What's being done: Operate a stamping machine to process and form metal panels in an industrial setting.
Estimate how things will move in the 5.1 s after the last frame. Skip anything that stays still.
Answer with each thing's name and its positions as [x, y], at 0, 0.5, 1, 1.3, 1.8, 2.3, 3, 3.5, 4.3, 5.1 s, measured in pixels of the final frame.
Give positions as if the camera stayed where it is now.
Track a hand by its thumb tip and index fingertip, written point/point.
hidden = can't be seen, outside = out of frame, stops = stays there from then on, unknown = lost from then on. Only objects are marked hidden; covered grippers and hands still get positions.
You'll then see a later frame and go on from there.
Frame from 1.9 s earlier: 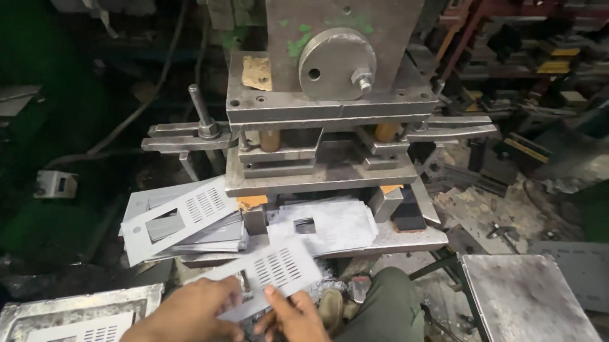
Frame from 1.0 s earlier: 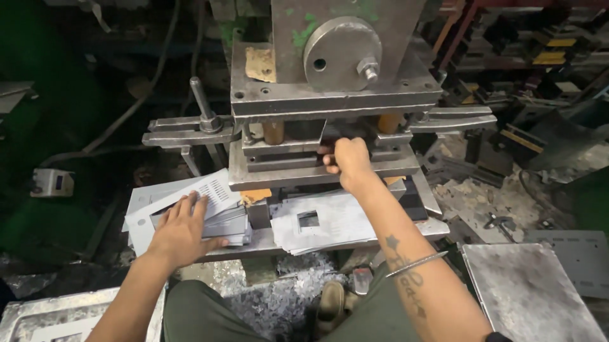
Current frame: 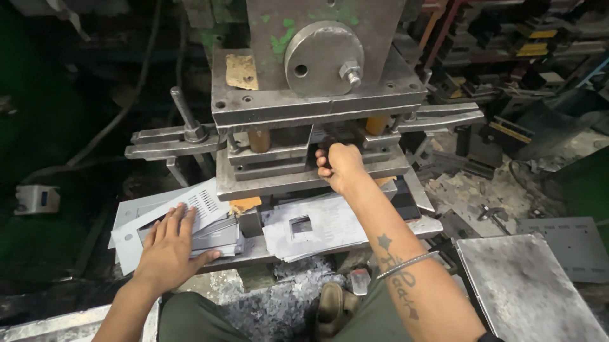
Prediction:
gray slotted metal panel: [331, 139] [326, 145] [327, 222] [320, 224] [320, 224] [320, 224] [320, 224] [320, 224] hidden hidden
gray slotted metal panel: [171, 222] [171, 222] [161, 255] [207, 253] [319, 188] [329, 141] [329, 139] [326, 138] [323, 212] [322, 224]
gray slotted metal panel: [143, 207] [143, 207] [143, 207] [143, 207] [143, 207] [143, 207] [143, 207] [143, 207] [160, 235] [322, 200]
left hand: [217, 254]/[189, 207] [216, 252]/[188, 207] [148, 273]/[162, 241] [197, 278]/[210, 242] [208, 244]/[173, 200] [202, 247]/[159, 212] [203, 249]/[162, 214] [198, 248]/[171, 216] [137, 269]/[147, 244] [232, 262]/[209, 221]
right hand: [329, 152]/[324, 148] [328, 151]/[321, 146] [355, 234]/[349, 240] [315, 259]/[306, 265] [353, 196]/[343, 190] [320, 154]/[310, 158] [324, 156]/[317, 153] [321, 152]/[317, 148] [347, 230]/[340, 235] [365, 211]/[352, 209]

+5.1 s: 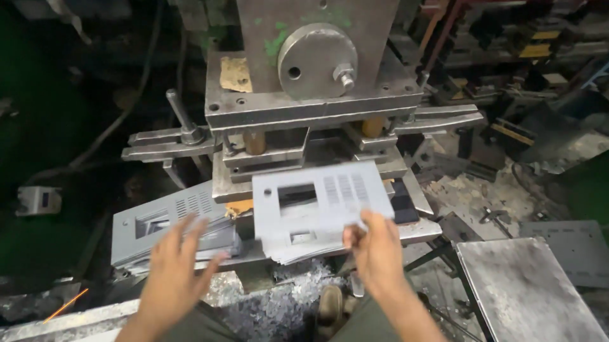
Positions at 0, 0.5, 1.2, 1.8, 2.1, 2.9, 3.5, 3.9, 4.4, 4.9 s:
gray slotted metal panel: [322, 201] [322, 146] [326, 139] [325, 142] [326, 144] [315, 225] stops
gray slotted metal panel: [169, 221] [169, 221] [169, 221] [169, 217] [170, 220] [216, 277] [322, 157] [323, 142] stops
left hand: [229, 264]/[206, 222] [202, 250]/[170, 214] [203, 251]/[168, 214] [177, 240]/[176, 213] [179, 242]/[179, 216] [206, 325]/[214, 299] [200, 236]/[176, 203] [197, 248]/[173, 211] [198, 248]/[175, 210] [193, 250]/[179, 209]
right hand: [365, 213]/[353, 211] [320, 167]/[309, 174] [325, 156]/[320, 152] [329, 156]/[322, 151] [328, 150]/[322, 146] [292, 296]/[282, 283] [363, 168]/[355, 168] [323, 159]/[311, 162] [323, 153]/[317, 148] [316, 149]/[313, 152]

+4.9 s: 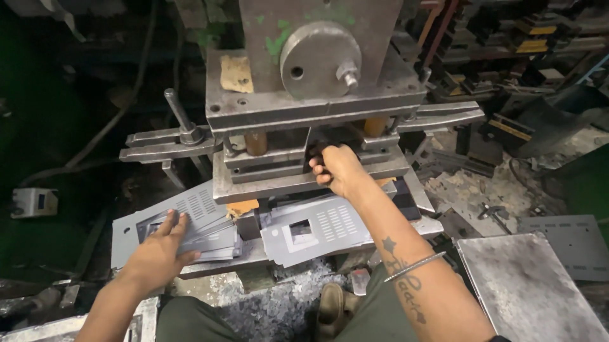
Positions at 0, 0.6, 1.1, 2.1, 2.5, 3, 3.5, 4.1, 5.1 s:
gray slotted metal panel: [326, 139] [326, 141] [328, 219] [321, 225] [321, 225] [321, 225] [321, 225] [321, 225] hidden
gray slotted metal panel: [169, 221] [170, 227] [148, 209] [256, 252] [316, 158] [324, 139] [324, 138] [325, 145] [314, 224]
gray slotted metal panel: hidden hidden hidden [154, 227] [154, 227] [154, 227] [154, 227] [160, 234] [253, 258]
left hand: [196, 253]/[181, 213] [165, 264]/[179, 228] [134, 251]/[135, 224] [244, 305]/[249, 273] [185, 248]/[161, 213] [182, 267]/[159, 227] [184, 266]/[162, 225] [186, 268]/[170, 236] [238, 286]/[253, 255]
right hand: [318, 150]/[315, 153] [325, 149]/[320, 150] [354, 246]/[346, 257] [289, 254]/[279, 265] [342, 164]/[332, 172] [322, 148]/[312, 150] [322, 149]/[318, 150] [325, 157]/[317, 150] [299, 272]/[289, 268]

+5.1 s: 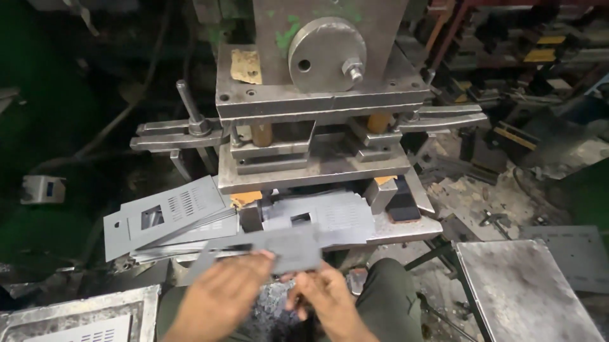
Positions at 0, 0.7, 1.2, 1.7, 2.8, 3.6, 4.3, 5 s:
gray slotted metal panel: [259, 254] [334, 152] [334, 142] [334, 141] [313, 161] [323, 222] stops
gray slotted metal panel: [166, 216] [166, 216] [166, 216] [166, 216] [167, 210] [235, 256] [335, 148] [335, 140]
left hand: [243, 280]/[259, 251] [209, 252]/[186, 212] [209, 251]/[187, 212] [208, 250]/[185, 211] [183, 248]/[167, 217] [220, 291]/[243, 256] [201, 260]/[180, 210] [198, 266]/[179, 211]
right hand: [303, 271]/[293, 267] [350, 172]/[338, 177] [334, 146]/[327, 152] [329, 153]/[326, 152] [335, 168]/[332, 174] [287, 261]/[271, 262] [348, 176]/[337, 180] [336, 155]/[329, 151]

